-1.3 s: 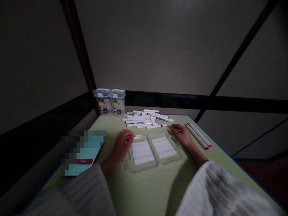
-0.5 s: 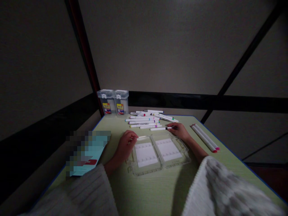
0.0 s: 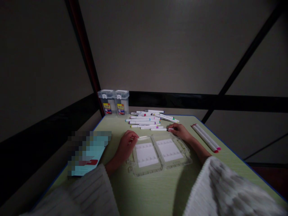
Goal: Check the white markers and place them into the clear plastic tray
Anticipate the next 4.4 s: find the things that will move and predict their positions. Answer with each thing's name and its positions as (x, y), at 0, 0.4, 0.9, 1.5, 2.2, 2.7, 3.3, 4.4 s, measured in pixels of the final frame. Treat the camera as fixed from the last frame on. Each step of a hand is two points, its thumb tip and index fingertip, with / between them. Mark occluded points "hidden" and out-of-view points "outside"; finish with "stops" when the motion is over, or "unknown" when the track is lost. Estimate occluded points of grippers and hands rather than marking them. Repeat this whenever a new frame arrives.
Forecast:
white marker with black band: (161, 130) (166, 123) (153, 134) (148, 144) (151, 148) stops
left hand: (136, 139)/(138, 139) (136, 139)/(138, 140) (133, 133)/(136, 132) (136, 137)/(139, 146) unknown
right hand: (168, 130)/(168, 131) (174, 124)/(174, 128) (165, 133)/(164, 138) (159, 139)/(154, 145) (161, 138)/(157, 145) (159, 140)/(158, 146) stops

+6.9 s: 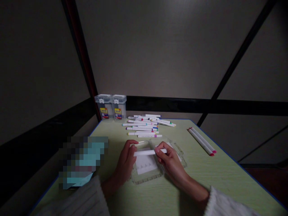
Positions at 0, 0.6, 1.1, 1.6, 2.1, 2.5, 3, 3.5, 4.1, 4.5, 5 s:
right hand: (154, 148)/(158, 153) (155, 151)/(158, 152) (154, 152)/(158, 152) (156, 147)/(159, 153) (156, 146)/(159, 152) (157, 146)/(159, 152) (157, 145)/(160, 152) stops

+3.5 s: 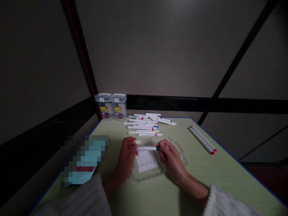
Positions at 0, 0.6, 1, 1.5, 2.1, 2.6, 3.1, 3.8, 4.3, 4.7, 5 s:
left hand: (136, 144)/(135, 141) (138, 145)/(135, 141) (139, 146)/(136, 142) (138, 143)/(141, 149) (137, 142)/(142, 148) (138, 142)/(141, 151) (137, 143)/(138, 146) (137, 145)/(139, 145) (137, 145)/(139, 146) (137, 145)/(139, 147) (138, 143)/(139, 149)
right hand: (159, 142)/(159, 150) (159, 142)/(161, 151) (159, 142)/(161, 150) (159, 142)/(160, 150) (158, 144)/(160, 150) (157, 146)/(159, 150) (157, 145)/(159, 149) (156, 146)/(159, 150) stops

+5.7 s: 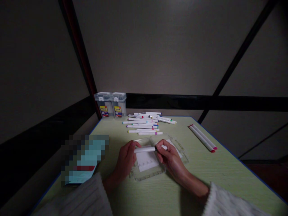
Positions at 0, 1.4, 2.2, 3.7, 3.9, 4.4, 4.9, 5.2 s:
white marker with black band: (150, 149) (154, 154) (154, 153) (150, 151) stops
left hand: (137, 141)/(140, 150) (147, 159)/(151, 156) (144, 150)/(147, 159) (136, 141)/(139, 157) (134, 138)/(138, 156) (135, 139)/(139, 158) (136, 140)/(140, 157) (136, 140)/(140, 155)
right hand: (156, 144)/(159, 151) (161, 139)/(165, 154) (160, 139)/(162, 152) (156, 144)/(159, 154) (155, 146)/(156, 151) (156, 144)/(158, 150) (155, 144)/(158, 153) (155, 144)/(159, 154)

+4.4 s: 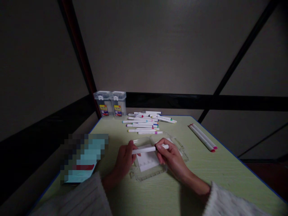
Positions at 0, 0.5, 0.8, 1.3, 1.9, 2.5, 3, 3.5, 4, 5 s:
left hand: (135, 139)/(139, 157) (136, 139)/(140, 156) (136, 139)/(140, 155) (139, 142)/(141, 153) (141, 150)/(146, 151) (140, 146)/(146, 152) (138, 142)/(140, 155) (137, 141)/(139, 156) (141, 147)/(140, 161) (152, 168)/(143, 170)
right hand: (156, 144)/(158, 150) (155, 143)/(159, 152) (155, 143)/(159, 153) (157, 141)/(160, 158) (161, 137)/(163, 155) (160, 138)/(164, 155) (158, 140)/(163, 156) (154, 145)/(159, 153) (157, 146)/(161, 147) (150, 155)/(150, 155)

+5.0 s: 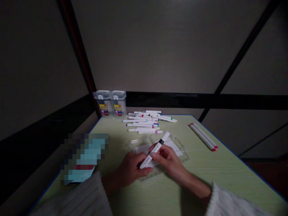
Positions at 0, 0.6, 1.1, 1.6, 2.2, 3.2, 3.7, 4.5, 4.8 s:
white marker with black band: (155, 150) (155, 151) (151, 152) (147, 158) (141, 159) (141, 164) stops
left hand: (153, 168)/(144, 170) (149, 168)/(146, 171) (141, 147)/(140, 146) (142, 144)/(137, 140) (137, 141)/(135, 138) (133, 147)/(133, 145) (133, 147)/(133, 145) (133, 142)/(131, 144) (132, 141)/(130, 144)
right hand: (151, 155)/(151, 154) (153, 153)/(148, 150) (151, 152)/(143, 155) (146, 160)/(146, 163) (143, 181)/(137, 161) (148, 193)/(137, 171) (146, 193)/(139, 183) (147, 191)/(144, 183) (146, 191)/(140, 178)

